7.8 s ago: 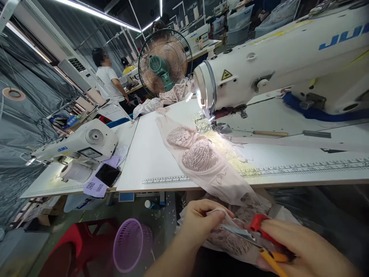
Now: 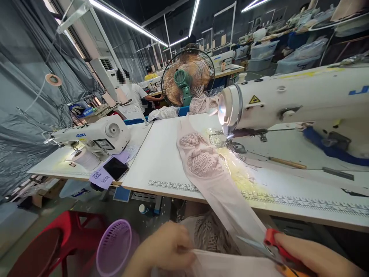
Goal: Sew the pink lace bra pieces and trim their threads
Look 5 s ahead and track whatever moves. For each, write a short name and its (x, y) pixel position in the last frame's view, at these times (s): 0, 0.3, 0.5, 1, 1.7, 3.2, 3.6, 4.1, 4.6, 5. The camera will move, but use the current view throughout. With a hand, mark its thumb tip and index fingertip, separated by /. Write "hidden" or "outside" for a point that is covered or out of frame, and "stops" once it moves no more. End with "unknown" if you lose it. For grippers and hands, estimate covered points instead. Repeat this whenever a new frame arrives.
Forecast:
red and orange handled scissors: hidden hidden (273, 238) (264, 230) (256, 232) (271, 272) outside outside outside outside
pink lace bra: (228, 265) outside outside (256, 276) (250, 276) (239, 269) outside outside outside (239, 270)
left hand: (192, 263)/(185, 266) (229, 260)/(237, 252) (244, 254)/(246, 250) (250, 249)/(231, 243) (250, 244)/(245, 247) (243, 236)/(229, 247) outside (220, 242)/(224, 245) (245, 268)/(243, 265) (215, 244)/(218, 247)

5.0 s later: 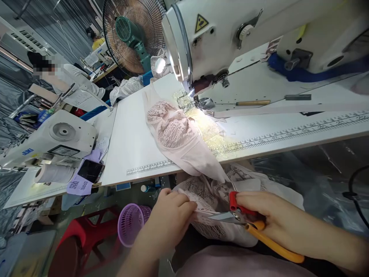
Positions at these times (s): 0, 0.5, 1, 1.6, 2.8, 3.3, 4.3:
red and orange handled scissors: (247, 220) (264, 225) (280, 218) (308, 207) (254, 125) (260, 129) (260, 129)
pink lace bra: (216, 223) (211, 219) (241, 239) (258, 242) (222, 205) (211, 200) (206, 209)
left hand: (194, 210)/(198, 209) (175, 205)/(182, 203) (234, 212)/(235, 182) (252, 212)/(250, 204) (197, 180)/(193, 185) (192, 179)/(189, 183) (180, 180)/(180, 183)
right hand: (250, 218)/(258, 222) (264, 221)/(273, 225) unknown

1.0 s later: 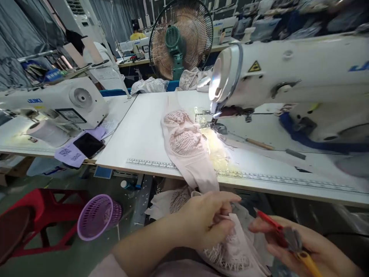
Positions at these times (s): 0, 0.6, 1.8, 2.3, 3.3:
red and orange handled scissors: (264, 244) (296, 238) (261, 161) (265, 166) (265, 166)
pink lace bra: (231, 250) (245, 257) (217, 217) (205, 211) (198, 217)
left hand: (229, 225)/(239, 200) (246, 229)/(245, 223) (201, 188)/(194, 192) (196, 185)/(191, 188) (181, 183)/(178, 187)

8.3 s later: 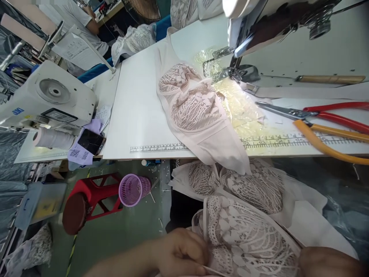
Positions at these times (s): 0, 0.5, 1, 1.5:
pink lace bra: (245, 240) (233, 227) (268, 233) (271, 229)
left hand: outside/(196, 273) (195, 224)/(192, 230) (257, 230)/(255, 227) (265, 231)/(256, 229)

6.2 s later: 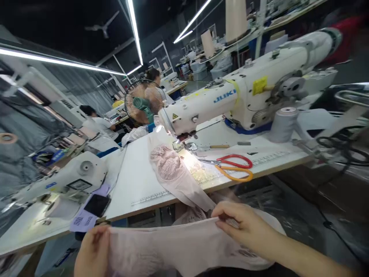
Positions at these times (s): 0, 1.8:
pink lace bra: (176, 248) (126, 182)
left hand: (109, 227)/(105, 228) (136, 182)/(136, 183)

